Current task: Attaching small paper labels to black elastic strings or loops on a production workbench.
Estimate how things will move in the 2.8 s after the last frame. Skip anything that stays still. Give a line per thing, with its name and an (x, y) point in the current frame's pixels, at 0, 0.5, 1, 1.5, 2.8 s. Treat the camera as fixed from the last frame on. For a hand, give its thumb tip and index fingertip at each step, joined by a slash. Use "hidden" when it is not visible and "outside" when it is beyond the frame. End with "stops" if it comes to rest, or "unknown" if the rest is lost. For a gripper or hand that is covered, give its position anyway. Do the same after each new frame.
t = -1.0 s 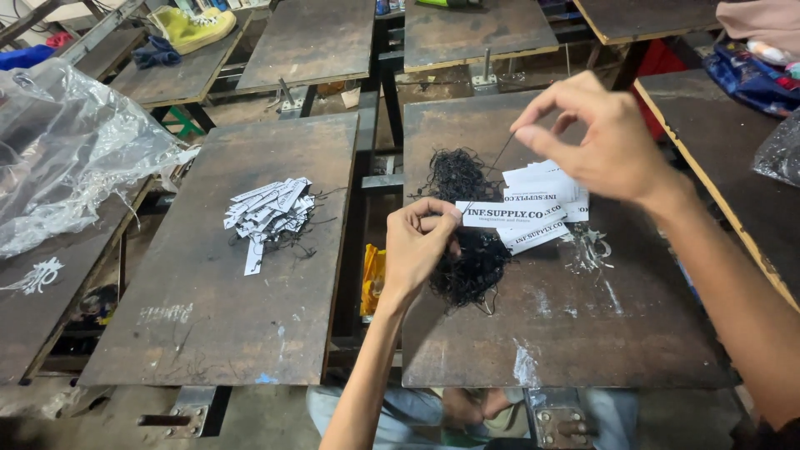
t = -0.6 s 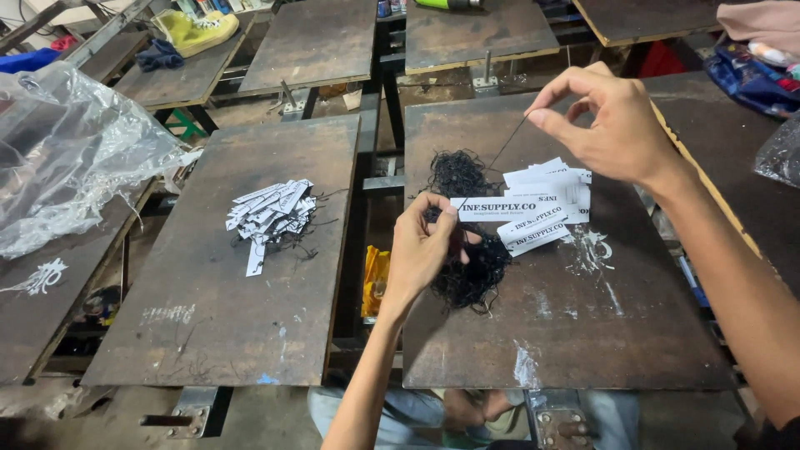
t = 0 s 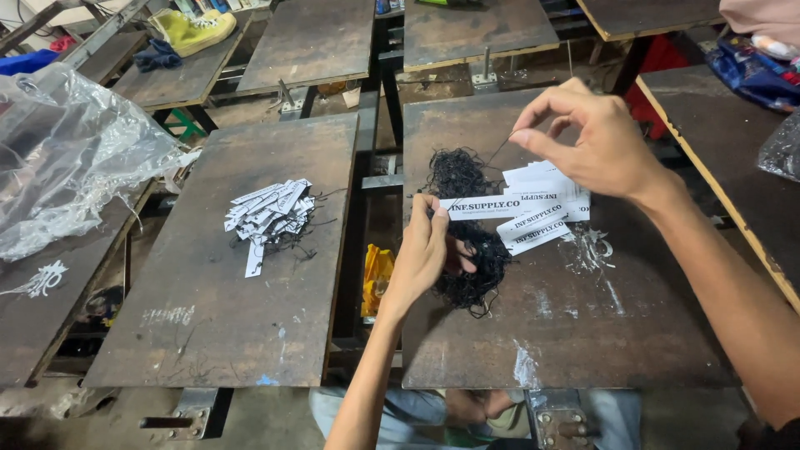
thin black elastic string: (484, 164) (484, 172) (498, 153) (490, 162) (462, 187)
right hand: (518, 140)/(520, 138) (518, 150)/(520, 142) (534, 108)/(538, 101) (529, 127)/(532, 125) (492, 178)/(492, 178)

